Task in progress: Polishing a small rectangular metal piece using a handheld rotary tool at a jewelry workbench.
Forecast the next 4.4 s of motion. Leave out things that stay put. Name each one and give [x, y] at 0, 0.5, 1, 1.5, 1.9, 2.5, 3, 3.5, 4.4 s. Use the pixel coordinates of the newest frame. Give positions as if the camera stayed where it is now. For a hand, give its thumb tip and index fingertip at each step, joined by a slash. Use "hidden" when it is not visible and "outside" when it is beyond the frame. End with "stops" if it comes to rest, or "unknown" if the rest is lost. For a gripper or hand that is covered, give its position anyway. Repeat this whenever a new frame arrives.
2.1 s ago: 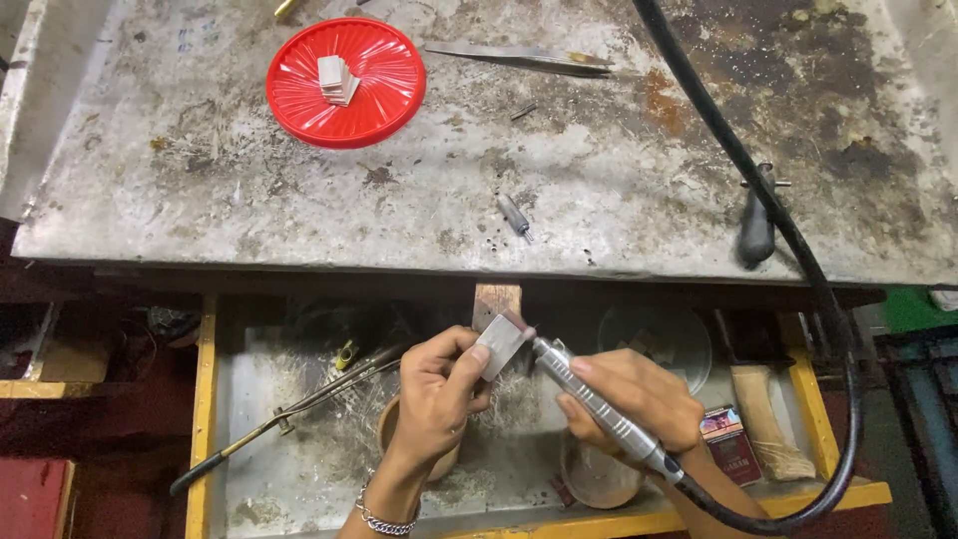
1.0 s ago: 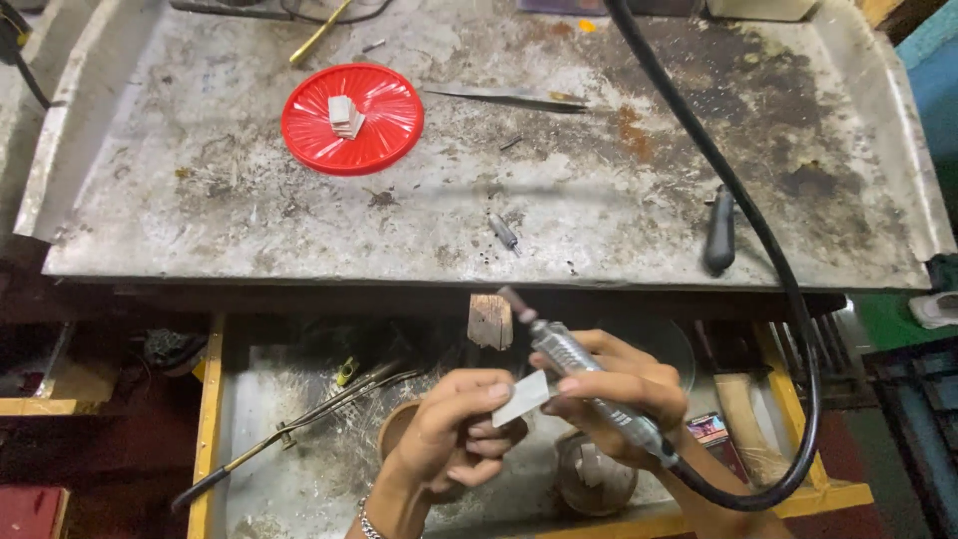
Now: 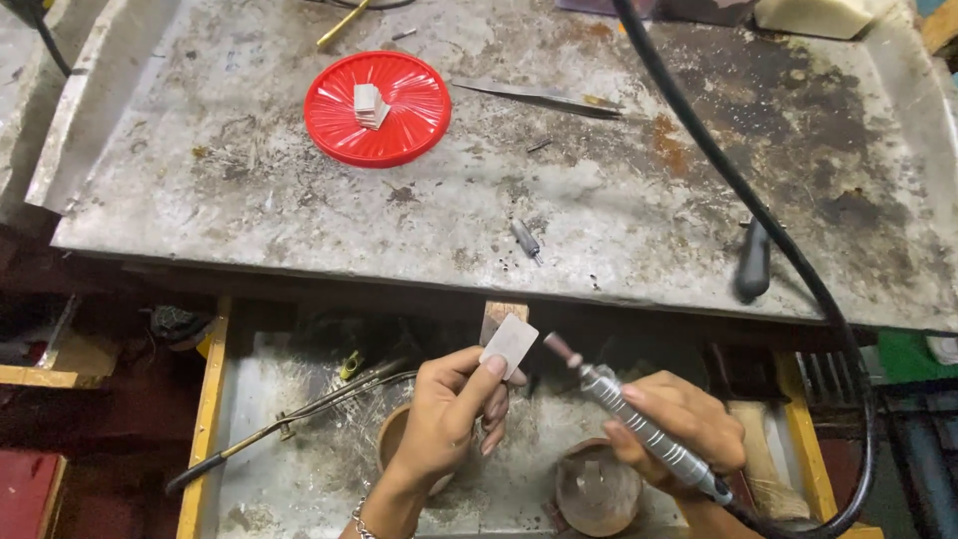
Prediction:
silver rotary tool handpiece: [647, 427] [609, 449] [615, 439] [605, 450] [603, 447] [592, 423] [606, 413] [601, 421] [591, 449]
right hand: [610, 419]/[624, 394] [567, 436]/[580, 410] [583, 428]/[592, 414] [569, 436]/[581, 415] [568, 433]/[580, 414] [562, 415]/[571, 392] [571, 405]/[584, 379] [570, 413]/[581, 392] [552, 433]/[564, 409]

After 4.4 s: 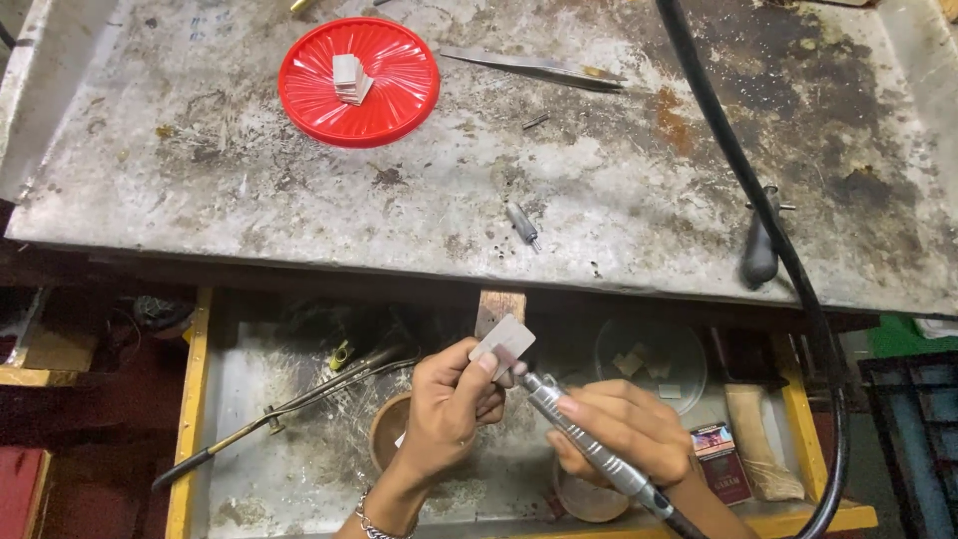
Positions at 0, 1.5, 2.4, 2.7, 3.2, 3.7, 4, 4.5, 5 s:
silver rotary tool handpiece: [591, 445] [609, 435] [609, 443] [617, 437] [602, 430] [592, 446] [597, 430] [604, 422] [596, 432]
right hand: [551, 428]/[563, 403] [578, 426]/[587, 406] [581, 431]/[589, 415] [582, 422]/[596, 400] [573, 422]/[581, 400] [554, 429]/[565, 408] [564, 423]/[579, 401] [568, 407]/[582, 386] [558, 423]/[570, 397]

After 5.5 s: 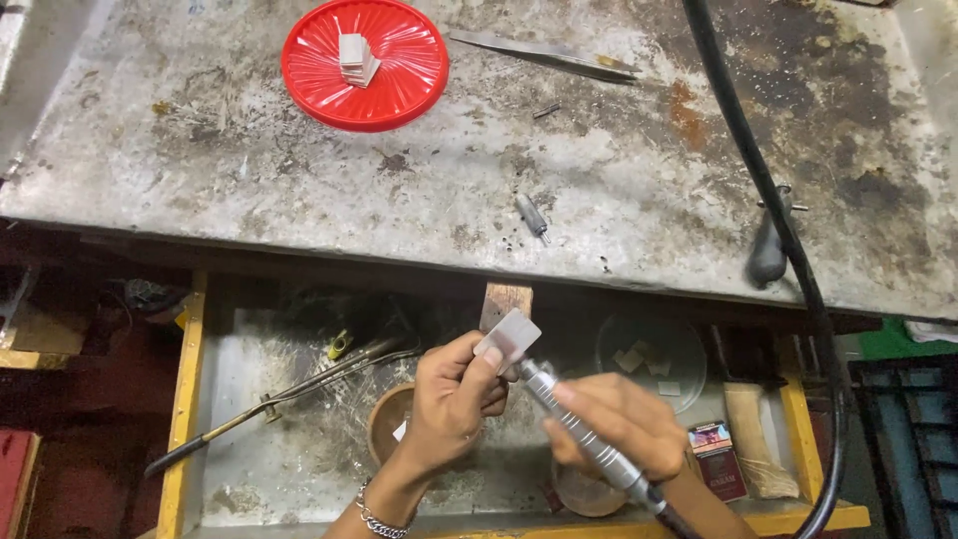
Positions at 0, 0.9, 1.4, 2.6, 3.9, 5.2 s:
silver rotary tool handpiece: [588, 434] [605, 415] [594, 432] [612, 427] [605, 456] [603, 459]
right hand: [545, 422]/[558, 395] [569, 402]/[582, 375] [548, 433]/[564, 394] [583, 409]/[594, 392] [562, 447]/[575, 416] [562, 449]/[574, 425]

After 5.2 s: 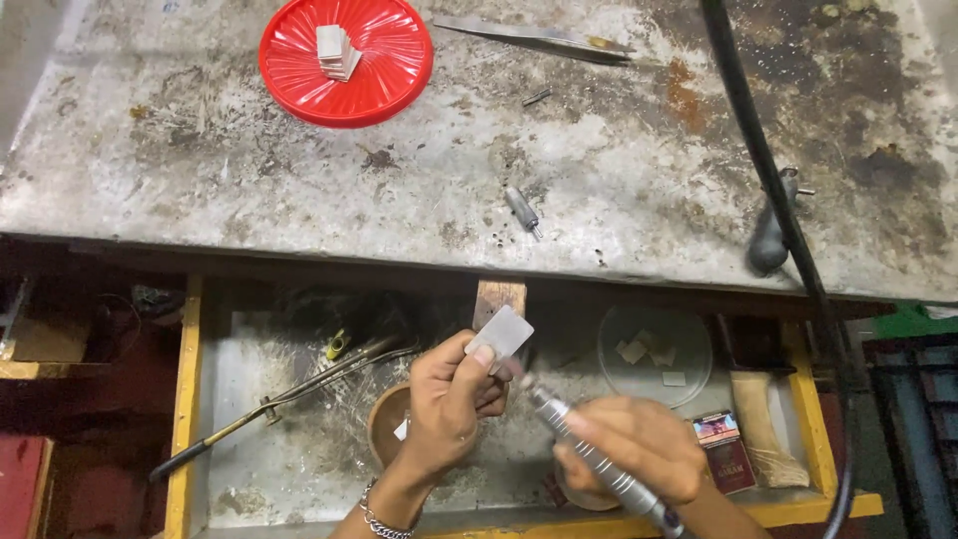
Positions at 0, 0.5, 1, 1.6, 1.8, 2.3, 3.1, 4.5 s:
silver rotary tool handpiece: [600, 458] [620, 449] [619, 445] [614, 454] [611, 455] [619, 447] [614, 454] [607, 454]
right hand: [559, 448]/[570, 424] [577, 432]/[593, 411] [575, 432]/[593, 408] [572, 438]/[583, 418] [568, 444]/[583, 418] [575, 431]/[592, 407] [570, 449]/[586, 418] [568, 438]/[580, 421]

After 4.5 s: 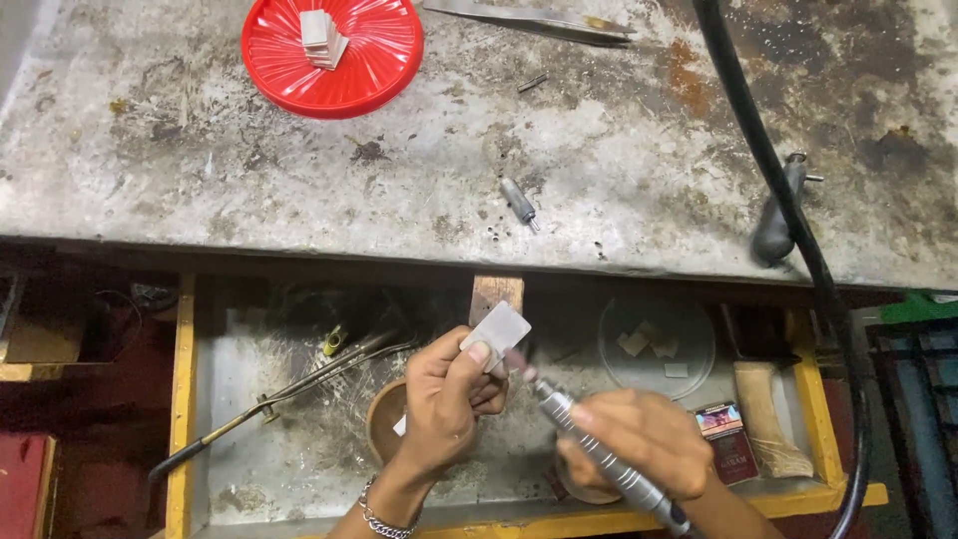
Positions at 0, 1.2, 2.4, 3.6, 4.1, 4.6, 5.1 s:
small rectangular metal plate: [495, 334] [497, 336] [498, 336] [475, 325] [486, 339] stops
silver rotary tool handpiece: [606, 452] [612, 450] [596, 427] [691, 368] [668, 313] [654, 313] [651, 313]
left hand: [484, 346]/[497, 375] [481, 346]/[501, 370] [482, 345]/[497, 374] [476, 333]/[483, 339] [486, 342]/[485, 361] stops
right hand: [567, 436]/[579, 419] [572, 432]/[583, 412] [560, 405]/[572, 389] [669, 373]/[646, 340] [644, 302]/[622, 295] [626, 301]/[608, 297] [625, 303]/[611, 295]

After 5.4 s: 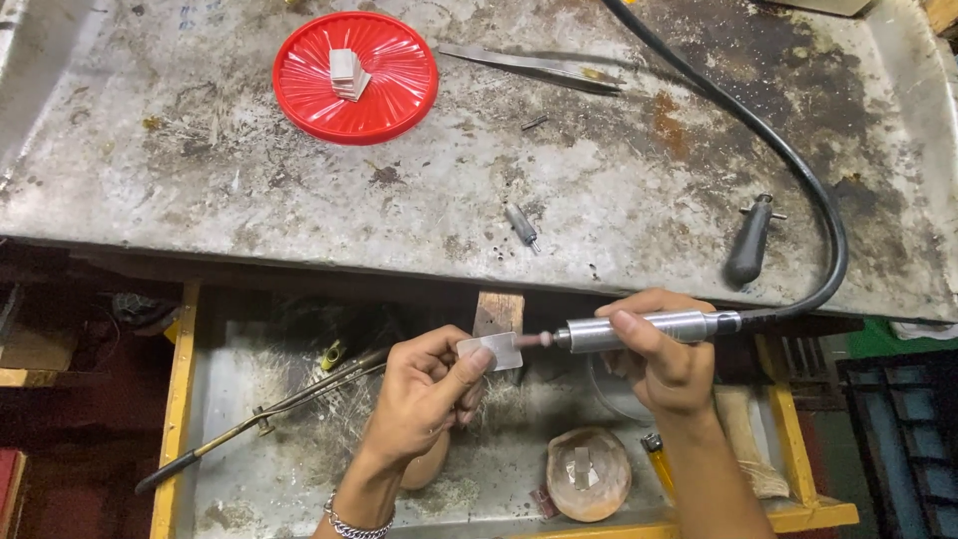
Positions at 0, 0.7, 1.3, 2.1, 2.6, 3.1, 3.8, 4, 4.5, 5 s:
silver rotary tool handpiece: [639, 329] [639, 332] [640, 331] [638, 332] [662, 329] [647, 332] stops
right hand: [615, 319]/[600, 314] [618, 321]/[600, 318] [616, 318]/[601, 313] [617, 318]/[602, 315] [649, 319]/[626, 313] [630, 322]/[610, 317] [623, 324]/[606, 316] stops

